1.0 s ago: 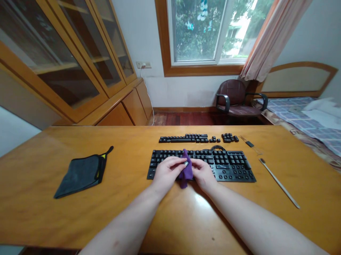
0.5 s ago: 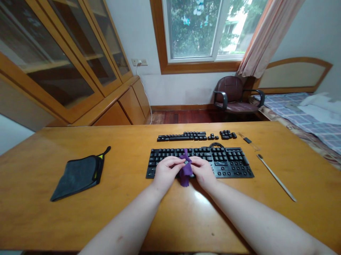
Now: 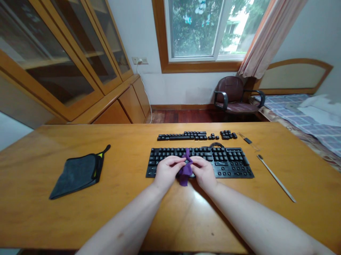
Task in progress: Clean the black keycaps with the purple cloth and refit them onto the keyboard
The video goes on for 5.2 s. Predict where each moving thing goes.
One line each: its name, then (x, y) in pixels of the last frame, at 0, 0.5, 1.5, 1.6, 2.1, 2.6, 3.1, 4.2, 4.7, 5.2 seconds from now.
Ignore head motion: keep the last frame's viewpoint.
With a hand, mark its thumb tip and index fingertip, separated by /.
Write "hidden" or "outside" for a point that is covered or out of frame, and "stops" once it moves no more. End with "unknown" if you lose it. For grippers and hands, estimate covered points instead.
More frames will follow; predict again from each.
purple cloth: (186, 169) (187, 167) (186, 169) (187, 168) (187, 168) (187, 167) (184, 172) (188, 172) (195, 166) (194, 166)
black keycap: (186, 161) (185, 159) (186, 162) (186, 162) (186, 161) (183, 160) hidden (183, 161) (179, 161) (179, 162)
right hand: (188, 164)/(185, 162) (190, 162)/(188, 162) (189, 163)/(187, 161) (189, 162)/(187, 162) (189, 162)/(187, 162) (189, 161)/(189, 158) (186, 163)/(185, 163) (190, 160)/(189, 162) (200, 152)/(198, 154) (199, 153)/(196, 154)

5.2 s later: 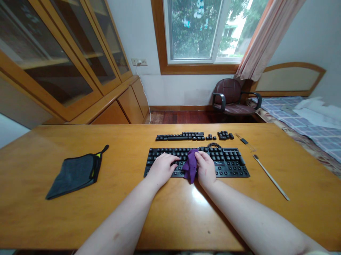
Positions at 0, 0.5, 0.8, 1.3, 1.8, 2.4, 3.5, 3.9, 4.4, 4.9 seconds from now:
black keycap: hidden hidden hidden hidden hidden hidden hidden (182, 132) (182, 138) (178, 158)
left hand: (177, 165)/(180, 160) (177, 166)/(180, 163) (176, 166)/(180, 163) (176, 165)/(180, 161) (177, 164)/(179, 165) (178, 167)/(179, 165) (183, 130)/(182, 132) (183, 131)/(182, 132) (181, 136)/(182, 136) (178, 162)/(178, 155)
right hand: (196, 153)/(193, 154) (195, 153)/(193, 155) (195, 153)/(192, 155) (194, 153)/(192, 155) (194, 153)/(192, 156) (193, 154)/(191, 156) (192, 154)/(190, 157) (192, 153)/(191, 157) (194, 152)/(190, 153) (187, 158)/(183, 156)

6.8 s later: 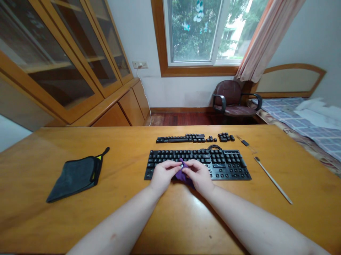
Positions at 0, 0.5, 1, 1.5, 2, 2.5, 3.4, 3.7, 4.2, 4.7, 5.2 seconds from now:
left hand: (180, 167)/(182, 164) (183, 170)/(180, 164) (182, 169)/(181, 161) (179, 166)/(179, 159) (180, 165)/(178, 158) (181, 167)/(180, 161) (180, 171)/(179, 169) (181, 168)/(175, 164) (183, 171)/(177, 169) (181, 168)/(179, 163) (180, 167)/(180, 163)
right hand: (183, 169)/(182, 167) (185, 166)/(184, 166) (185, 166)/(183, 165) (183, 167)/(181, 162) (183, 167)/(181, 164) (185, 165)/(185, 164) (183, 166)/(182, 160) (184, 164)/(184, 162) (187, 162)/(192, 164) (184, 167)/(187, 166) (183, 167)/(186, 167)

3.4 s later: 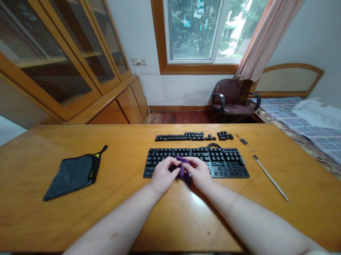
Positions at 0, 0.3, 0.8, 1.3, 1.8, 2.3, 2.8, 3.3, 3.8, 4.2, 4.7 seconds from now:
purple cloth: (183, 171) (184, 171) (186, 170) (184, 171) (183, 171) (180, 187) (181, 189) stops
black keycap: (180, 165) (180, 163) (182, 164) (180, 162) (179, 163) (176, 159) (182, 157) (181, 164) (181, 165) (182, 166) hidden
left hand: (179, 169)/(178, 166) (179, 166)/(174, 162) (182, 169)/(176, 167) (180, 166)/(178, 161) (179, 165)/(179, 161) (177, 162)/(176, 156) (181, 161)/(186, 157) (180, 166)/(183, 163) stops
right hand: (182, 164)/(181, 158) (183, 162)/(183, 160) (186, 160)/(191, 162) (183, 164)/(187, 164) (183, 165)/(185, 164) (180, 181)/(182, 180) (179, 186)/(181, 185) stops

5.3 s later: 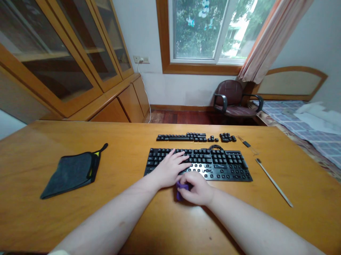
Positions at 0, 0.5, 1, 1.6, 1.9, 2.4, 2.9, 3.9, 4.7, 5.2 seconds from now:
purple cloth: (182, 190) (186, 183) (183, 183) (183, 183) (183, 182) (183, 181) (184, 172) (184, 175) (187, 174) (186, 173)
black keyboard: (198, 165) (191, 166) stops
black keycap: hidden hidden hidden (188, 134) (188, 133) (189, 123) (176, 156) (183, 163) (184, 162) hidden
left hand: (184, 175)/(191, 166) (182, 174)/(184, 171) (188, 133)/(186, 135) (189, 131)/(187, 132) (188, 132)/(188, 133) (190, 125)/(190, 123) (178, 159)/(177, 151) (183, 165)/(182, 163) (184, 166)/(183, 162) (182, 163)/(186, 160)
right hand: (181, 189)/(183, 189) (186, 179)/(190, 182) (182, 178)/(185, 179) (181, 178)/(185, 178) (181, 177)/(185, 177) (181, 176)/(184, 176) (188, 163)/(188, 162) (185, 168)/(184, 161) (189, 162)/(188, 164) (187, 161)/(185, 160)

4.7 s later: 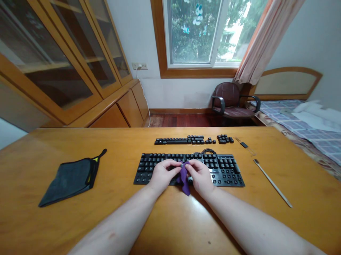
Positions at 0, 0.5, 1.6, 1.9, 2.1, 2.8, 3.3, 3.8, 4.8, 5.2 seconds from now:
right hand: (186, 165)/(185, 167) (184, 164)/(182, 162) (183, 167)/(182, 161) (182, 168)/(181, 161) (184, 168)/(183, 166) (185, 166)/(184, 167) (186, 164)/(184, 162) (180, 171)/(180, 165) (183, 166)/(180, 166) (186, 164)/(184, 164)

